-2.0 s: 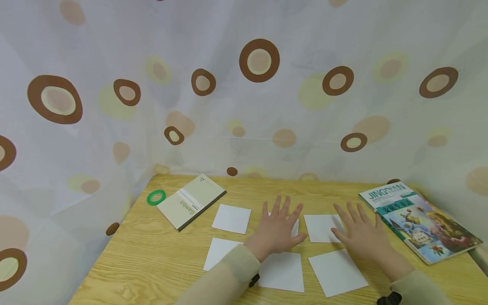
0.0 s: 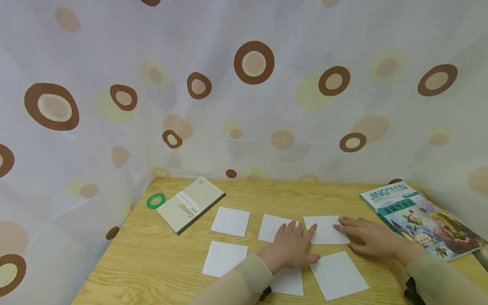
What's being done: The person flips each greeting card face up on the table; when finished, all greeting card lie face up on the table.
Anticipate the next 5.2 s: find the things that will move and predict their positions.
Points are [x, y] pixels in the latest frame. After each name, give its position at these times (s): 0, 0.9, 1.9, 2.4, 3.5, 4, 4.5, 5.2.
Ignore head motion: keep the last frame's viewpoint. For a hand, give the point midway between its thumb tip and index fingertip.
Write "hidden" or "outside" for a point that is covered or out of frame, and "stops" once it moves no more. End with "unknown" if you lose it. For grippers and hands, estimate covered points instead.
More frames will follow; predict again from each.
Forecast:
white greeting card with red blossoms: [326, 230] [326, 228] [326, 227] [325, 227] [330, 219] [330, 217] [330, 212] [330, 211]
left hand: [322, 238] [324, 241] [321, 244] [323, 245] [317, 231] [317, 227] [316, 220] [314, 211]
right hand: [341, 233] [342, 232] [342, 231] [341, 232] [348, 215] [349, 210] [353, 206] [351, 204]

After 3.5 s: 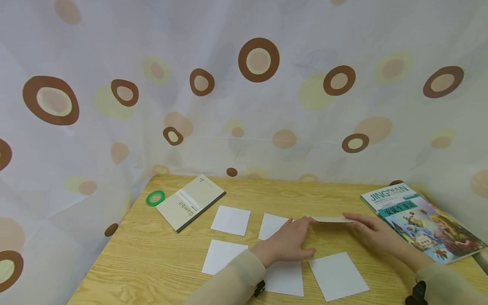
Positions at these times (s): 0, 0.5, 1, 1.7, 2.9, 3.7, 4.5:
left hand: [318, 232] [318, 227] [318, 220] [316, 212] [313, 212] stops
right hand: [349, 215] [351, 211] [354, 207] [352, 205] [348, 206] [344, 207] [344, 210]

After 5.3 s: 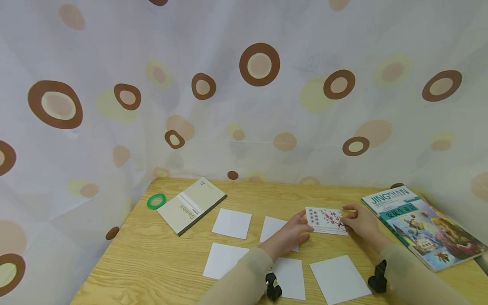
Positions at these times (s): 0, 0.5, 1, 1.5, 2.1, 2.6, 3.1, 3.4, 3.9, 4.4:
left hand: [312, 217] [313, 223] [318, 236] [315, 242] [314, 245] [316, 248] [317, 245] stops
right hand: [345, 212] [347, 215] [349, 227] [352, 255] [350, 274] stops

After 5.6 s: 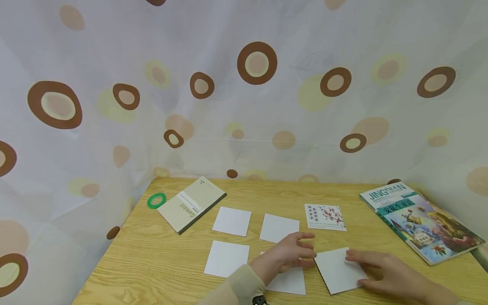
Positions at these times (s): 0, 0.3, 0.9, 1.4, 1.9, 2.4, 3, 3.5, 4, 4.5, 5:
white greeting card with red blossoms: [341, 269] [342, 269] [341, 266] [339, 257] [336, 252] [337, 245] [339, 244] [339, 244] [337, 245] [336, 249] [335, 250]
right hand: [351, 264] [350, 268] [350, 269] [353, 254] [355, 242] [359, 236] [361, 230] [358, 226] [356, 229] [353, 233] [351, 233]

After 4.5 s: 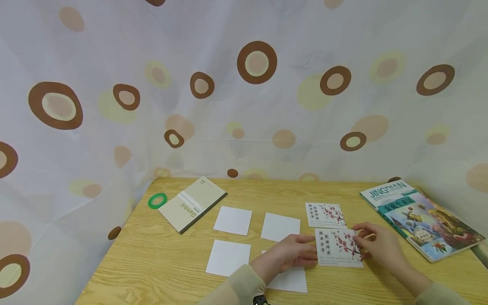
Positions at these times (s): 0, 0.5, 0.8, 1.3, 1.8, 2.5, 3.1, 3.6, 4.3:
left hand: [318, 241] [317, 240] [317, 237] [316, 235] [313, 234] [287, 219] [268, 216] [263, 215] [262, 216]
right hand: [354, 231] [352, 231] [352, 231] [350, 231] [349, 230] [337, 220] [313, 223] [302, 232] [298, 235]

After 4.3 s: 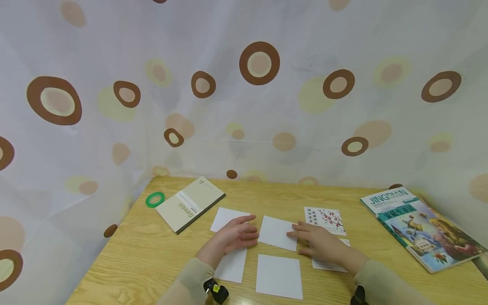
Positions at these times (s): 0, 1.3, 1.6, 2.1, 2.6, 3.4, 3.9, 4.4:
white greeting card with red blossoms: [278, 233] [277, 232] [277, 232] [275, 230] [275, 225] [280, 222] stops
right hand: [296, 239] [294, 239] [295, 238] [295, 234] [295, 225] [302, 214] [303, 210] [303, 208]

